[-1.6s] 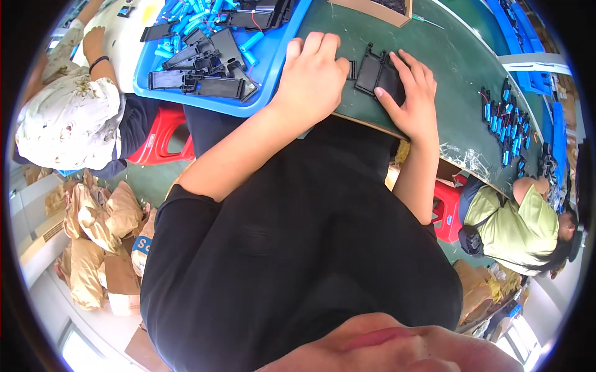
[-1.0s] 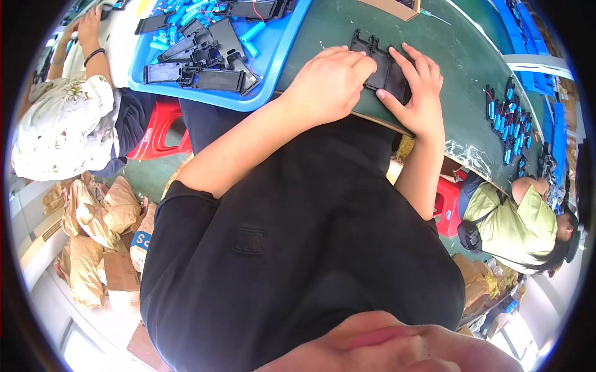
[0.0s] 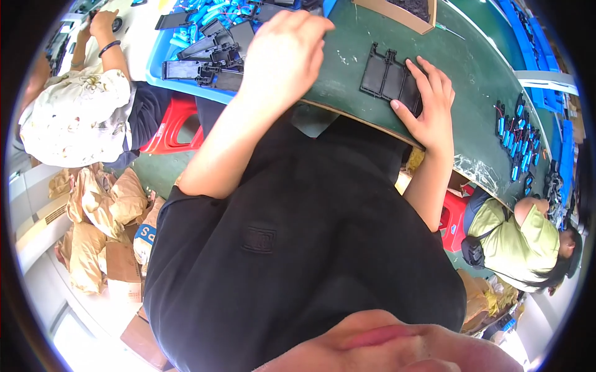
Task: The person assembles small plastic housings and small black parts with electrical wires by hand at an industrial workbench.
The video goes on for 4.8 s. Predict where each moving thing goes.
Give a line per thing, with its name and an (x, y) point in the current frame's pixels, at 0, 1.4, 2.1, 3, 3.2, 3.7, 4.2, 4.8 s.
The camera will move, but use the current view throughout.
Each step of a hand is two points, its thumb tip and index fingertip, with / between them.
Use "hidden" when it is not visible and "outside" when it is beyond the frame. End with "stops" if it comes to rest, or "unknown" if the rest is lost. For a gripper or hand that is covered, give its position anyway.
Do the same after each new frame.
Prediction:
black plastic housing: (410, 92) (440, 105) (447, 116) stops
black plastic housing: (393, 81) (423, 100) (435, 110) stops
black plastic housing: (374, 73) (408, 92) (421, 100) stops
black plastic housing: hidden (390, 82) (406, 92) stops
black plastic housing: hidden (373, 71) (388, 85) stops
black plastic housing: hidden hidden hidden (326, 30) (342, 53) (357, 69) (372, 80) (372, 80)
black plastic housing: hidden hidden hidden hidden hidden hidden (288, 24) (338, 52)
left hand: (320, 44)/(329, 31) (371, 98)/(385, 84) (293, 22)/(304, 8) (326, 48)/(323, 32) (330, 66)/(339, 61) (344, 85)/(358, 81) (283, 39)/(287, 36) (319, 72)/(333, 69)

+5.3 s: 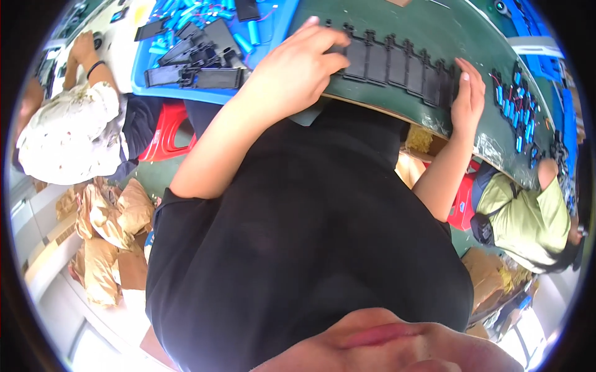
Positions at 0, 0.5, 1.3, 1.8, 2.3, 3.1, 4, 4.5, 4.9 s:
black plastic housing: (446, 88) (446, 88) (446, 88) (446, 88) (446, 88) (453, 93) (455, 99) stops
black plastic housing: (431, 84) (431, 84) (431, 84) (431, 84) (431, 84) (438, 87) (442, 92) stops
black plastic housing: (415, 73) (415, 73) (415, 73) (415, 73) (415, 73) (424, 78) (427, 81) stops
black plastic housing: (398, 66) (398, 66) (398, 66) (398, 66) (398, 66) (406, 69) (411, 72) stops
black plastic housing: (376, 62) (376, 62) (376, 62) (376, 62) (376, 62) (386, 63) (392, 65) stops
black plastic housing: (355, 58) (355, 58) (355, 58) (355, 58) (355, 58) (363, 57) (372, 61) stops
black plastic housing: (334, 49) (337, 52) (337, 52) (337, 52) (337, 52) (351, 51) stops
black plastic housing: (247, 8) (251, 12) (313, 35) (315, 40) (333, 37) (329, 38) (328, 49) stops
yellow adhesive pad backing sheet: hidden hidden hidden hidden hidden hidden hidden (336, 78) (287, 105)
left hand: (325, 67)/(343, 62) (243, 26)/(248, 20) (296, 51)/(308, 44) (306, 67)/(315, 60) (334, 67)/(338, 53) (346, 74)/(348, 51) unknown
right hand: (465, 74)/(458, 61) (457, 71)/(455, 61) (463, 73)/(454, 61) (463, 73)/(454, 62) (469, 75)/(459, 63) (445, 99)/(462, 69) (473, 97)/(480, 82) (433, 124)/(359, 49) (368, 37)/(296, 54)

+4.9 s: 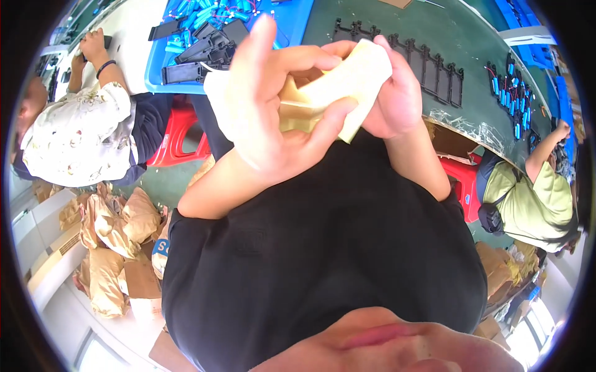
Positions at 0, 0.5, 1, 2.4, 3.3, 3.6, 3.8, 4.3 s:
yellow adhesive pad backing sheet: (321, 91) (295, 130) (300, 132) (312, 102) (320, 103) (318, 101) (313, 103) (302, 100)
small pale adhesive pad: hidden hidden hidden (472, 88) (455, 99) (456, 96) (456, 95) (448, 90)
left hand: (342, 103)/(260, 14) (335, 116)/(330, 97) (340, 116)/(335, 79) (348, 104)/(340, 73) (352, 105)/(345, 68) (357, 109)/(345, 69) (359, 112)/(344, 76) (358, 110)/(347, 74)
right hand: (383, 36)/(324, 48) (384, 95)/(379, 79) (344, 108)/(347, 101) (477, 93)/(484, 94) (456, 91)/(457, 88) (457, 90)/(460, 83) (459, 89)/(462, 85) (374, 105)/(373, 85)

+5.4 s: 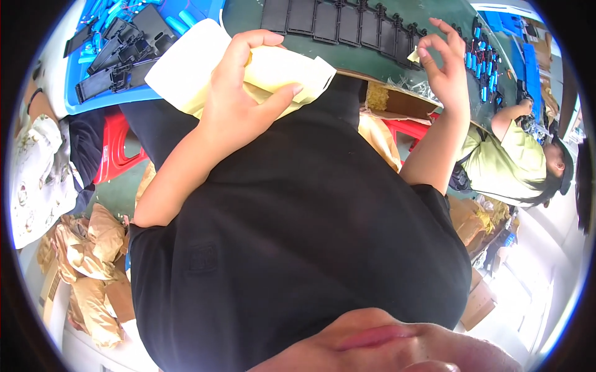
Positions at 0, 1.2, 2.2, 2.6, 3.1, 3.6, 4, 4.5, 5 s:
yellow adhesive pad backing sheet: (242, 76) (252, 83) (238, 73) (224, 75) (237, 86) (256, 92) (253, 92) (253, 92) (236, 89)
small pale adhesive pad: (413, 56) (405, 48) (399, 49) stops
small pale adhesive pad: hidden hidden hidden hidden (407, 36) (390, 44) (390, 44) (388, 42) (383, 40)
left hand: (295, 87)/(279, 45) (290, 86)/(278, 43) (293, 86)/(279, 57) (279, 92)/(259, 87) (283, 95)/(264, 89) (298, 111)/(283, 99) (303, 109)/(284, 96) (300, 110)/(280, 97) (292, 95)/(266, 91)
right hand: (421, 47)/(422, 45) (405, 45)/(407, 40) (290, 75)/(298, 76) (279, 79)/(286, 77) (414, 30)/(420, 25) (395, 37)/(398, 31) (388, 39)/(394, 29) (391, 37)/(395, 33) (299, 86)/(298, 71)

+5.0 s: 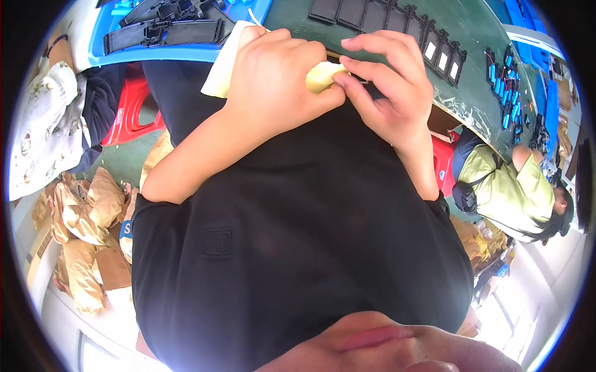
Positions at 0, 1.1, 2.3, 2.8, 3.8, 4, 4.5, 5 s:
yellow adhesive pad backing sheet: (279, 67) (282, 67) (308, 71) (308, 67) (312, 60) (309, 64) (306, 64) (311, 60)
small pale adhesive pad: hidden (453, 50) (414, 39) stops
small pale adhesive pad: hidden hidden hidden hidden (318, 55) (314, 54) (363, 47) (396, 32)
left hand: (334, 85)/(310, 74) (334, 83)/(322, 53) (336, 75)/(340, 45) (338, 80)/(330, 34) (328, 67)/(325, 50) (330, 68)/(323, 50) (329, 60)/(313, 49) (317, 66)/(316, 35)
right hand: (344, 76)/(349, 61) (465, 49)/(466, 42) (418, 32)/(424, 27) (426, 33)/(426, 27) (330, 60)/(333, 36) (323, 65)/(327, 50) (374, 50)/(379, 35) (407, 26)/(410, 24)

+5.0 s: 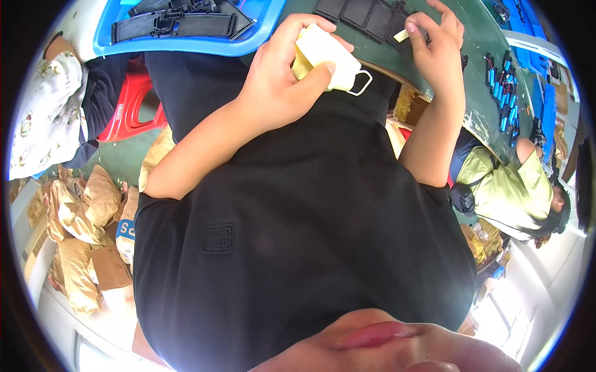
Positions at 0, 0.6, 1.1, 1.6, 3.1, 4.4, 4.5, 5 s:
yellow adhesive pad backing sheet: (324, 58) (325, 57) (325, 58) (316, 56) (318, 61) (307, 60) (307, 60) (311, 51)
small pale adhesive pad: (402, 35) (396, 32) (392, 31) hidden (393, 26) (393, 26) (393, 26) hidden
small pale adhesive pad: hidden hidden hidden (306, 42) (373, 26) hidden hidden (368, 19)
left hand: (329, 63)/(330, 33) (316, 63)/(331, 30) (339, 62)/(333, 20) (326, 46)/(309, 13) (329, 66)/(319, 30) (327, 61)/(305, 25) (327, 61)/(305, 24) (334, 55)/(303, 18)
right hand: (414, 30)/(416, 28) (403, 29)/(408, 23) (397, 27)/(396, 17) (319, 49)/(334, 42) (369, 22)/(376, 20) (322, 55)/(326, 49) (322, 58)/(326, 54) (332, 47)/(340, 30)

